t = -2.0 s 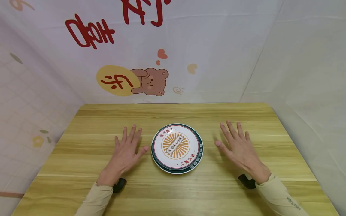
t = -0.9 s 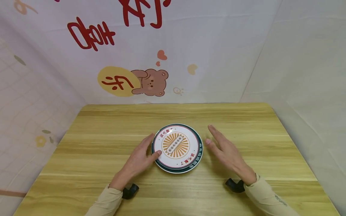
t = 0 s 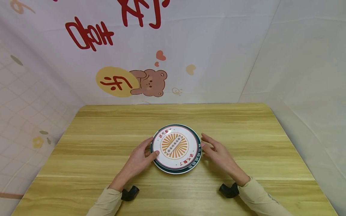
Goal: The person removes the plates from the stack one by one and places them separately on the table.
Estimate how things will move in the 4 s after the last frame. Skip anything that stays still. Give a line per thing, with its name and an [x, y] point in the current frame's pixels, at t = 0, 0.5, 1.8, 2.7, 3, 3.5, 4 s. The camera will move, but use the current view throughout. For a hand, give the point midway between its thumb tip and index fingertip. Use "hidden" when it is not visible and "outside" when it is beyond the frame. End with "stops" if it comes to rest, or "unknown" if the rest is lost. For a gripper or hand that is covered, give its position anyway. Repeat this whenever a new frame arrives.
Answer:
white plate with orange sunburst: [175, 146] [175, 146] [179, 146] [182, 146] [182, 146] [184, 145] [191, 143]
right hand: [202, 139] [201, 140] [201, 144] [205, 143] [205, 143] [207, 143] [214, 141]

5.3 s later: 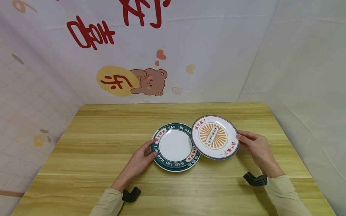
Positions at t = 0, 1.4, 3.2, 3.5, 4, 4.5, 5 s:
white plate with orange sunburst: [214, 137] [232, 132] hidden [246, 129] stops
right hand: [237, 134] [255, 130] unknown

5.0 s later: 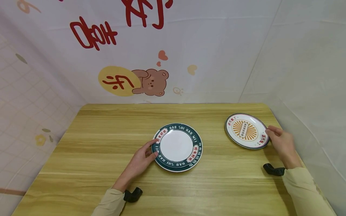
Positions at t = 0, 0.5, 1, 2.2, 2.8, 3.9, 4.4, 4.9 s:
right hand: [270, 128] [265, 126] [251, 127] [208, 139] [201, 141] stops

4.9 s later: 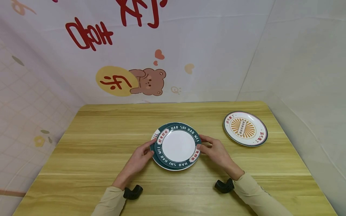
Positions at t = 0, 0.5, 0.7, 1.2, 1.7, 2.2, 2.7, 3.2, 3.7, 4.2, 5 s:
green-rimmed HAO SHI HAO WEI plate: [178, 146] [179, 146] [180, 146] [183, 147] [186, 147] [190, 148] [197, 151] [206, 154] [214, 157] [222, 160] [233, 164]
right hand: [199, 141] [199, 142] [200, 142] [204, 142] [209, 143] [214, 143] [221, 144] [230, 146] [237, 149] [244, 151] [255, 154]

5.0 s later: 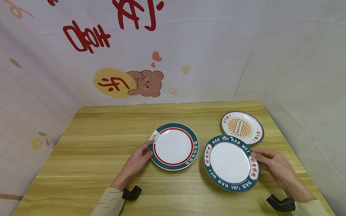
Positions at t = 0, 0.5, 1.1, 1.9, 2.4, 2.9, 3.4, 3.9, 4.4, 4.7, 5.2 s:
green-rimmed HAO SHI HAO WEI plate: [230, 163] [236, 165] [242, 167] [248, 170] [252, 172] [255, 172] [258, 174] [258, 177] stops
right hand: [252, 153] [257, 155] [262, 156] [266, 158] [270, 158] [272, 160] [275, 161] [275, 163] [275, 164] [276, 163] [280, 156]

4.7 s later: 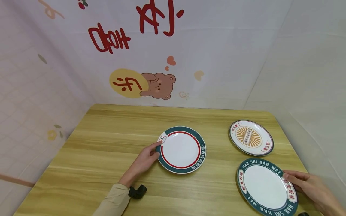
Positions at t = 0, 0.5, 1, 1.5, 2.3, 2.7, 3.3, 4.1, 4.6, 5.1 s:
right hand: [285, 175] [289, 168] [287, 159] [260, 149] [223, 141] [211, 142] [204, 144] stops

